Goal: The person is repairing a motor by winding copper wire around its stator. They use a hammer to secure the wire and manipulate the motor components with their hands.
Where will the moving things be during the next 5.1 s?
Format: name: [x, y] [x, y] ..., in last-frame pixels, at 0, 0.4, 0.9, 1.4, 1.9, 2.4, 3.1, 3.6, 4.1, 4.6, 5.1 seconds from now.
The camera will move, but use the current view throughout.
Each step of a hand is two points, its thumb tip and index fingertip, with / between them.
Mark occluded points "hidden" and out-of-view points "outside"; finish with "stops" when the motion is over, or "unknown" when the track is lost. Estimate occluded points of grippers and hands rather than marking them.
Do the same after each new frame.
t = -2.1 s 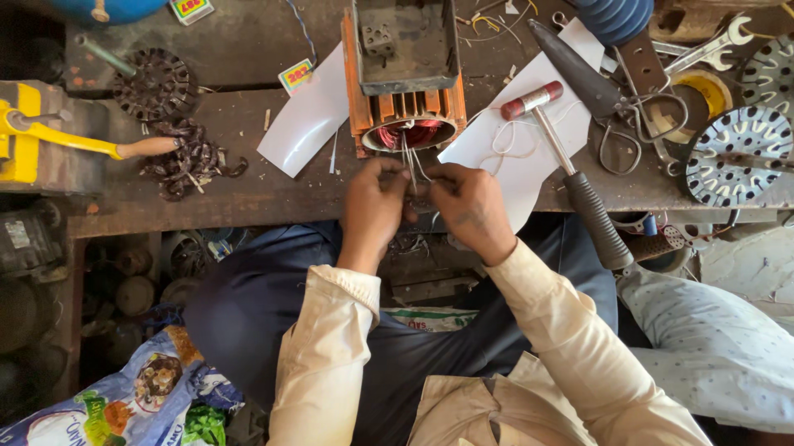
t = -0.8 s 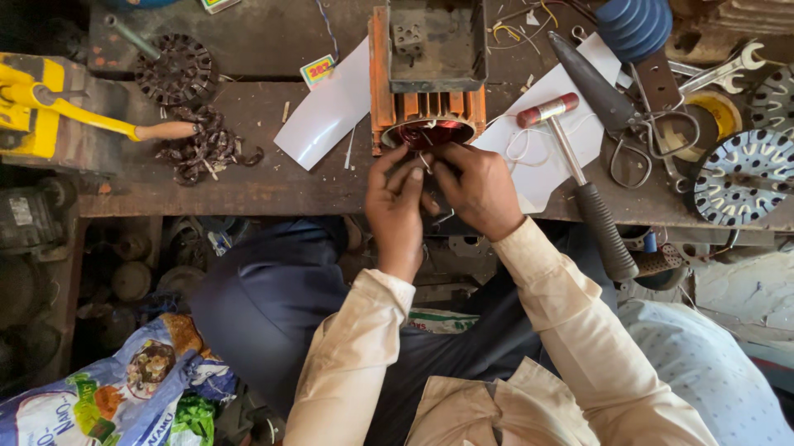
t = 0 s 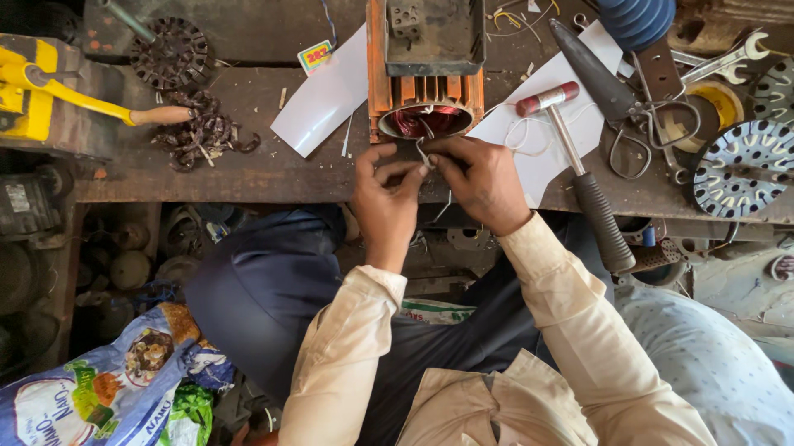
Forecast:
orange motor housing with copper windings: [427, 67] [427, 67] [427, 67] [433, 59] [428, 65] [423, 64] [407, 69] [409, 62] [406, 58] [399, 47] [416, 39]
white binding string: [423, 154] [431, 164] [425, 163] [435, 108] [418, 149] [411, 142] [405, 134] [417, 141] [395, 174] [408, 163] [427, 165]
left hand: [423, 169]/[394, 151] [414, 183]/[419, 177] [414, 190]/[421, 185] [387, 136]/[406, 140] [378, 162]/[391, 178] [402, 138]/[414, 122] [375, 125]/[388, 117] [390, 136]/[400, 126] [386, 122]/[398, 118] [392, 124]/[399, 121] [412, 127]/[418, 119]
right hand: [437, 157]/[432, 144] [459, 239]/[457, 232] [479, 140]/[471, 134] [454, 136]/[446, 128] [447, 135]/[445, 126] [439, 173]/[438, 159] [420, 172]/[428, 163] [422, 187]/[430, 173] [668, 300]/[673, 289] outside outside

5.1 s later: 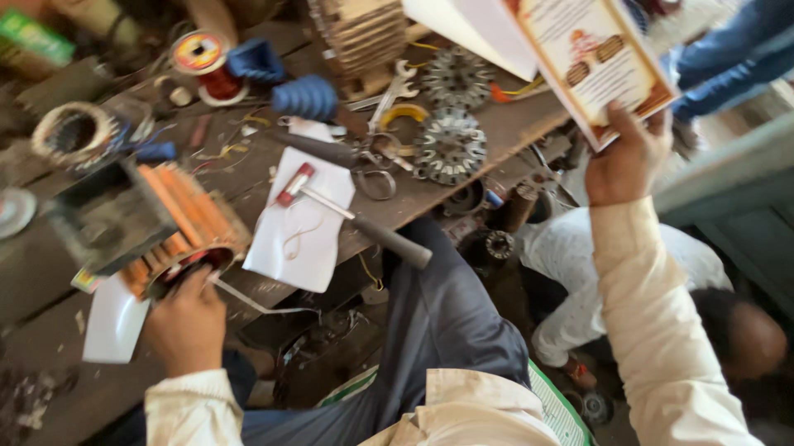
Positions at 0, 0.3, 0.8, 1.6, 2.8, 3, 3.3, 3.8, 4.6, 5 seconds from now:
orange motor housing with copper windings: [149, 229] [151, 232] [146, 232] [147, 237] [153, 248] [155, 240] [159, 238] [142, 259] [155, 243] [154, 235]
white binding string: [242, 297] [247, 301] [248, 302] [226, 291] [284, 324] [293, 316] [293, 320] [289, 328] [236, 286] [235, 284]
printed invitation card: [589, 52] [359, 60] [315, 96] stops
left hand: [205, 281]/[206, 272] [209, 282]/[209, 273] [215, 276]/[218, 275] [217, 286]/[214, 278] [181, 326]/[205, 314] [172, 335]/[196, 327] [179, 334]/[206, 326] [216, 306]/[225, 302] [217, 295]/[208, 278] [212, 286]/[215, 287]
right hand: [615, 107]/[642, 75] [403, 98]/[410, 70] [365, 101]/[360, 93] [230, 296]/[230, 287] [254, 277]/[238, 273] [248, 275]/[236, 272] [247, 269]/[229, 265] [247, 287]/[229, 279] [250, 289]/[258, 282] [247, 289]/[256, 285]

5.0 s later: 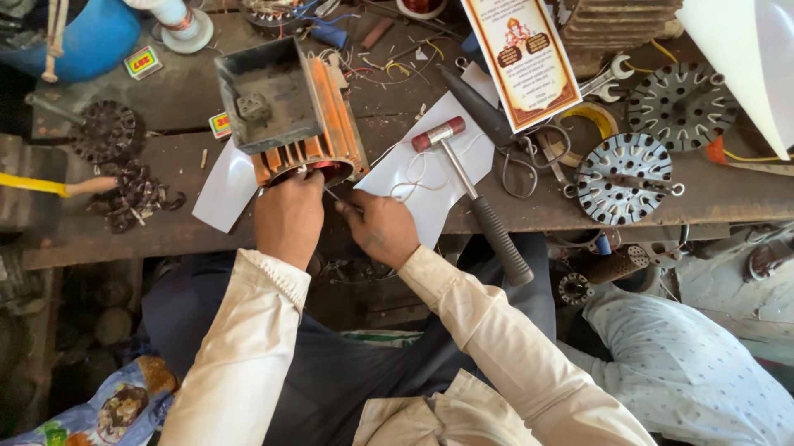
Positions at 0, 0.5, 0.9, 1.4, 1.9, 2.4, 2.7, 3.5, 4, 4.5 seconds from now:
orange motor housing with copper windings: [290, 116] [290, 120] [291, 125] [280, 133] stops
white binding string: [333, 195] [337, 203] [342, 218] [316, 201] [313, 201] [297, 210] [312, 201] [262, 194] [281, 190] [283, 185]
red-headed mallet with black grip: [474, 195] [474, 195] [474, 195] [474, 195] [473, 199] [491, 199] [493, 261] [395, 231] [388, 276] [399, 237]
left hand: [313, 185]/[315, 187] [315, 193]/[316, 184] [316, 193]/[316, 173] [326, 195]/[318, 192] [307, 209]/[312, 208] [239, 222]/[264, 228] [279, 196]/[288, 204] [317, 197]/[274, 188] [313, 192]/[285, 181] [307, 189]/[282, 180]
right hand: [339, 205]/[348, 205] [344, 214]/[354, 220] [350, 245]/[354, 227] [330, 311]/[329, 292] [471, 239]/[488, 205] [485, 233]/[495, 195] [474, 295]/[487, 243] [410, 265]/[360, 225] [399, 284]/[342, 267] [406, 261]/[360, 229]

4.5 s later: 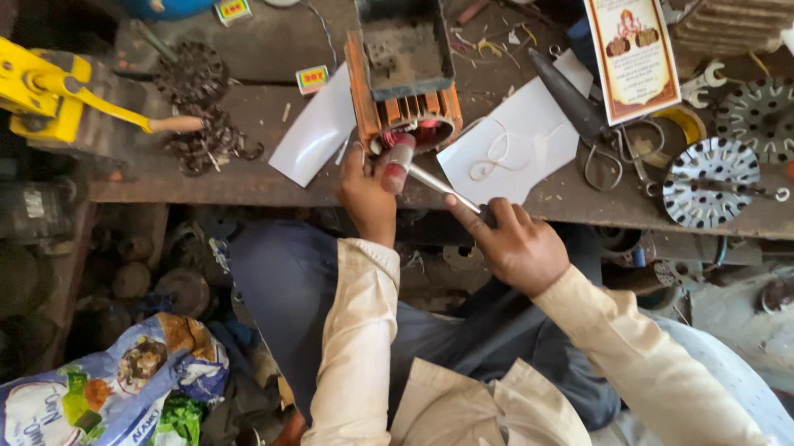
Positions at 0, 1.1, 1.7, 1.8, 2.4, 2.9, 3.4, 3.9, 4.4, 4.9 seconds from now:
white binding string: [363, 146] [367, 158] [363, 160] [365, 160] [365, 157] [365, 158] [365, 156] [404, 166] [440, 178] [417, 161]
red-headed mallet with black grip: [474, 208] [426, 214] [429, 214] [434, 213] [465, 204] [470, 194] [474, 188] [593, 183] [527, 154] [520, 160]
left hand: [386, 153]/[364, 141] [400, 170]/[368, 149] [401, 163]/[367, 148] [402, 163]/[368, 149] [397, 162]/[366, 147] [397, 158]/[368, 145] [397, 158]/[365, 144] [398, 195]/[400, 177] [493, 243]/[494, 233] [431, 188]/[421, 191]
right hand: [486, 230]/[453, 190] [420, 239]/[438, 200] [419, 233]/[436, 194] [424, 233]/[435, 192] [467, 238]/[447, 196] [478, 219]/[447, 179] [476, 219]/[450, 177] [559, 230]/[577, 179] [504, 165]/[501, 152] [427, 190]/[427, 186]

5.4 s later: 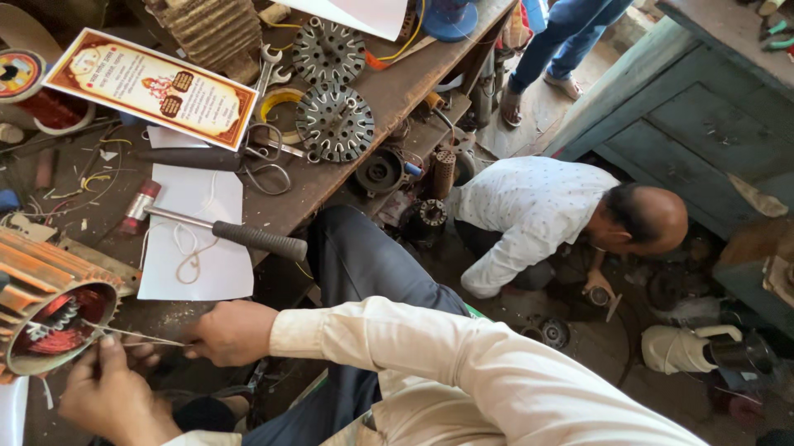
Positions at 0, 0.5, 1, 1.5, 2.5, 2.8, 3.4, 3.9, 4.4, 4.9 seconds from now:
orange motor housing with copper windings: [43, 304] [43, 304] [10, 329] [2, 324] outside outside outside outside stops
white binding string: [136, 334] [94, 365] [90, 384] [99, 382] [65, 352] [55, 352] [61, 348] [94, 355] [96, 363] [81, 357]
left hand: [115, 340]/[122, 337] [119, 387]/[120, 386] [59, 443]/[93, 424] [91, 421]/[119, 411] [69, 375]/[77, 373] [71, 374]/[80, 378] [82, 373]/[90, 379] [95, 361]/[77, 344] [60, 378]/[63, 363] [100, 353]/[94, 352]
right hand: [194, 356]/[186, 349] [124, 326]/[110, 347] [139, 348]/[104, 350] [111, 342]/[87, 341] [136, 341]/[149, 332] [146, 347]/[146, 332] [148, 349]/[149, 335] [132, 359]/[107, 348] [134, 370]/[116, 363] [154, 371]/[116, 371]

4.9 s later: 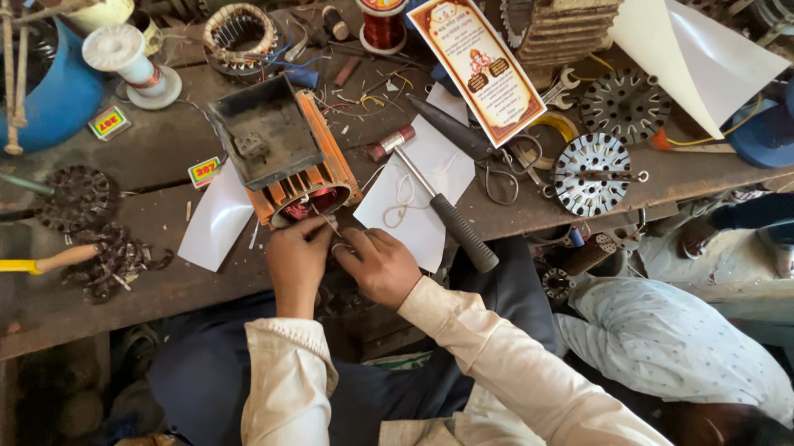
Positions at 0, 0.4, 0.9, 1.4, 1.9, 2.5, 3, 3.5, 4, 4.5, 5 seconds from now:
orange motor housing with copper windings: [280, 151] [280, 151] [280, 151] [280, 151] [280, 151] [280, 151] [280, 151] [280, 151] [280, 151] [286, 172] [280, 163]
white binding string: [325, 218] [325, 207] [324, 228] [288, 230] [306, 229] [325, 254] [341, 286] [323, 229] [308, 222] [320, 274] [303, 240]
large dark metal scissors: [479, 149] [479, 149] [479, 149] [479, 149] [479, 149] [479, 149] [479, 149] [479, 149] [483, 155] [519, 219] [419, 218]
left hand: [332, 223]/[326, 218] [328, 219]/[331, 223] [303, 232]/[304, 239] [245, 241]/[250, 242] [242, 244]/[249, 244] [299, 247]/[302, 247] [308, 243]/[307, 243] [326, 235]/[327, 232] [310, 229]/[317, 228] [297, 238]/[302, 242] [301, 255]/[302, 253]
right hand: [357, 262]/[342, 245] [332, 211]/[330, 210] [328, 237]/[335, 229] [344, 241]/[335, 226] [344, 256]/[331, 239] [348, 335]/[325, 312] [389, 377]/[380, 361] [457, 272]/[452, 267] [502, 184]/[494, 169] [525, 258]/[533, 218] [445, 226]/[401, 211]

